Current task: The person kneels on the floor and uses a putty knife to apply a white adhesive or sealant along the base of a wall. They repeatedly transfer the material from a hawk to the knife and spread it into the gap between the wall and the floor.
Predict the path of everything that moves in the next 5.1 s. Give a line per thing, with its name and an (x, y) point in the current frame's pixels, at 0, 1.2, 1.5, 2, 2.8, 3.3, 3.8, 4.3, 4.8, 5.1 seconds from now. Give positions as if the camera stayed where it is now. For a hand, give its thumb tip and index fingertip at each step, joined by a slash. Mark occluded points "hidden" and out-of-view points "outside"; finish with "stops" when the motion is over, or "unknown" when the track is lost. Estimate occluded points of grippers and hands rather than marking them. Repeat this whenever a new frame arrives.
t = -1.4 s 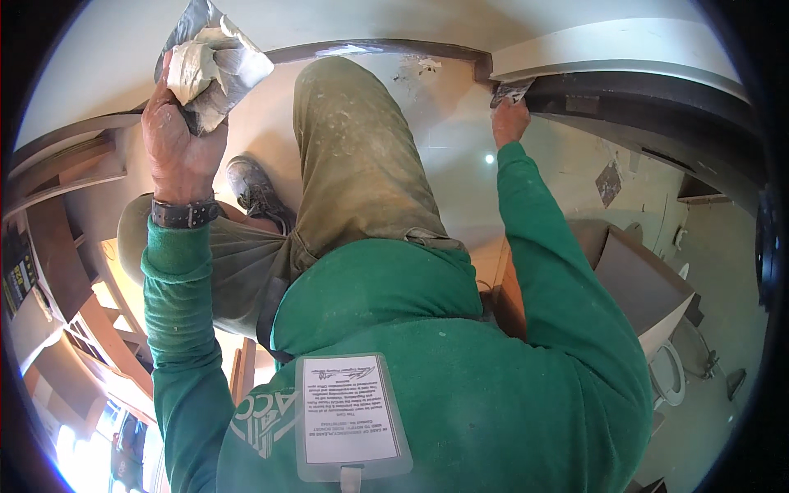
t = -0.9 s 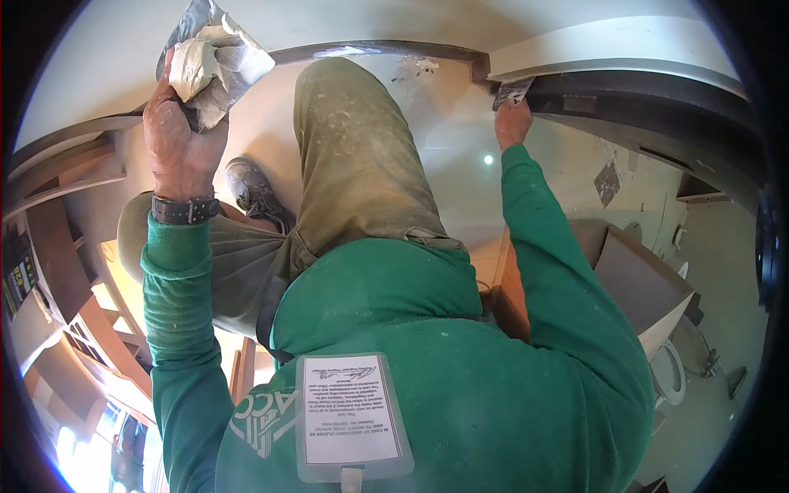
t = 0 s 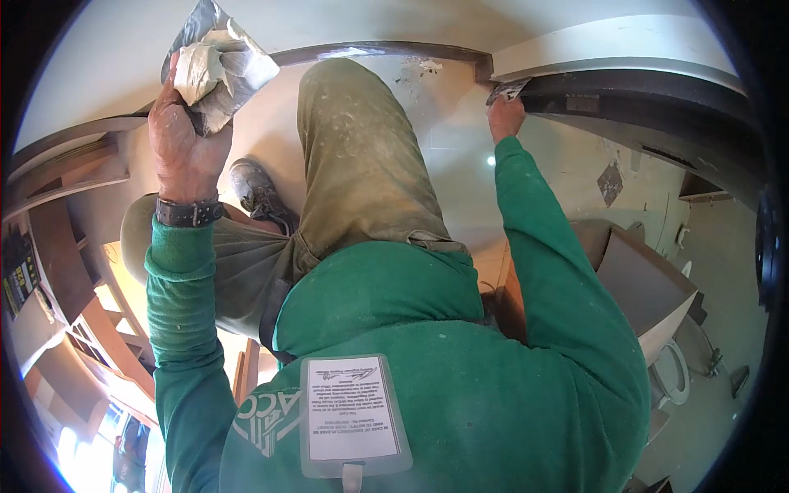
metal putty blade loaded with a lump of white compound: (218, 65) (225, 60) (219, 66) (217, 73) (218, 74) (273, 61) (252, 82) (208, 146) (247, 101) (303, 94)
flat metal scraper with thin putty smears: (508, 91) (511, 87) (498, 113) (509, 93) (488, 85) (450, 68) (374, 76) (383, 76) (415, 137) (451, 117)
left hand: (170, 69)/(194, 44) (178, 60)/(202, 37) (168, 67)/(191, 38) (164, 74)/(182, 47) (167, 78)/(186, 49) (218, 49)/(252, 35) (225, 86)/(243, 76) (155, 166)/(185, 127) (192, 95)/(231, 70) (265, 66)/(298, 72)
right hand: (500, 96)/(503, 99) (510, 89)/(511, 95) (505, 115)/(515, 115) (510, 97)/(524, 97) (487, 95)/(497, 92) (463, 83)/(464, 73) (379, 101)/(353, 64) (406, 91)/(393, 76) (427, 124)/(424, 102) (471, 116)/(475, 97)

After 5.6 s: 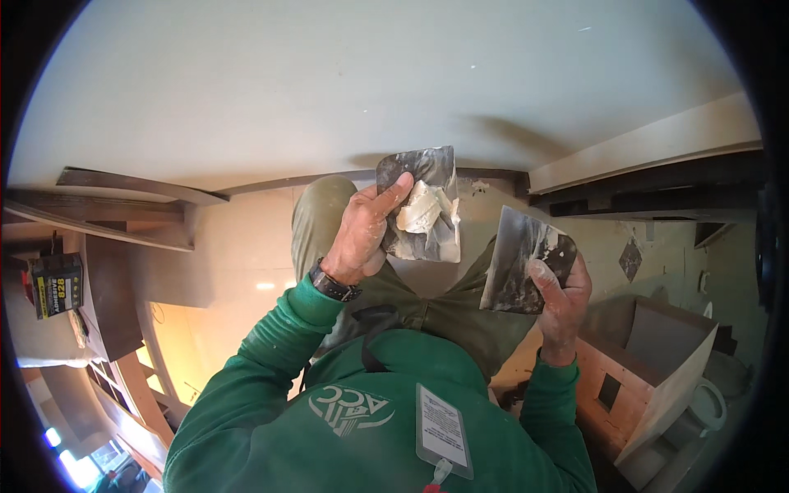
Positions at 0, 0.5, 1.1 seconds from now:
metal putty blade loaded with a lump of white compound: (422, 203) (439, 214) (417, 206)
flat metal scraper with thin putty smears: (528, 261) (530, 236) (496, 262)
left hand: (405, 176)/(422, 194) (420, 220)/(437, 188) (395, 208)/(410, 179)
right hand: (543, 260)/(546, 236) (546, 260)/(530, 238) (517, 279)/(502, 259)

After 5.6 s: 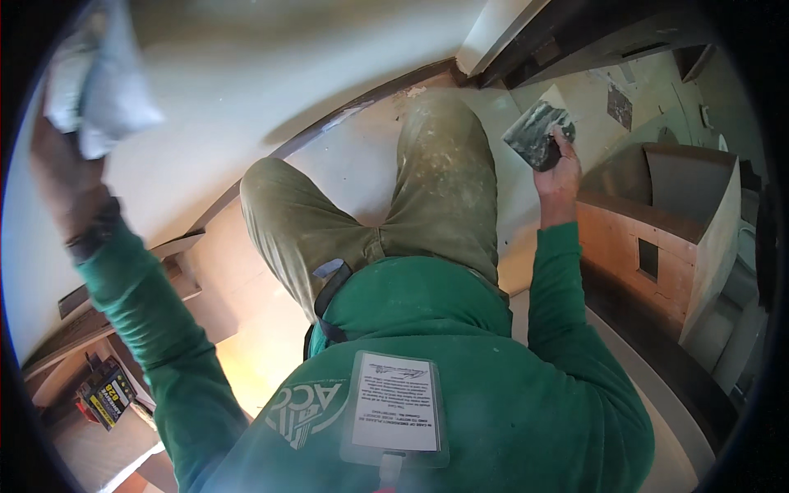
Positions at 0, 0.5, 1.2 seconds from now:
metal putty blade loaded with a lump of white compound: hidden (356, 141) (291, 154)
flat metal scraper with thin putty smears: (540, 129) (439, 130) (439, 146)
right hand: (555, 130)/(555, 116) (462, 168)/(454, 140) (473, 160)/(448, 142)

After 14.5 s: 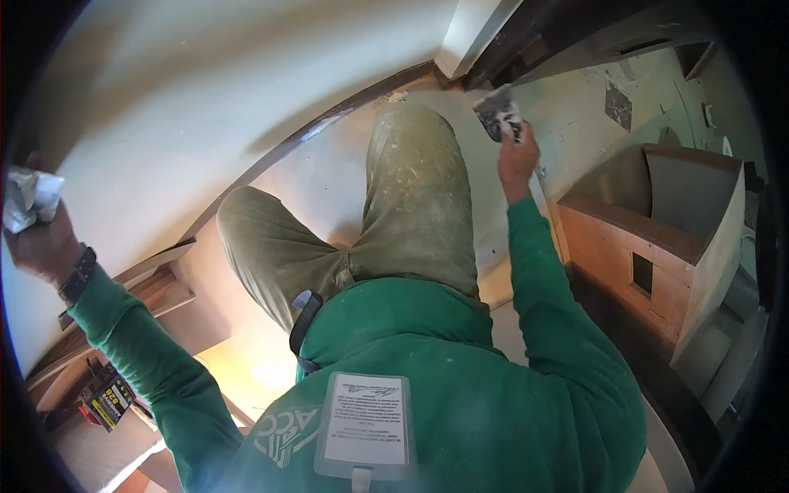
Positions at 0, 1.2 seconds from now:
metal putty blade loaded with a lump of white compound: (31, 197) (286, 190)
flat metal scraper with thin putty smears: (498, 113) (424, 169)
right hand: (507, 126)/(514, 121) (469, 191)/(432, 177)

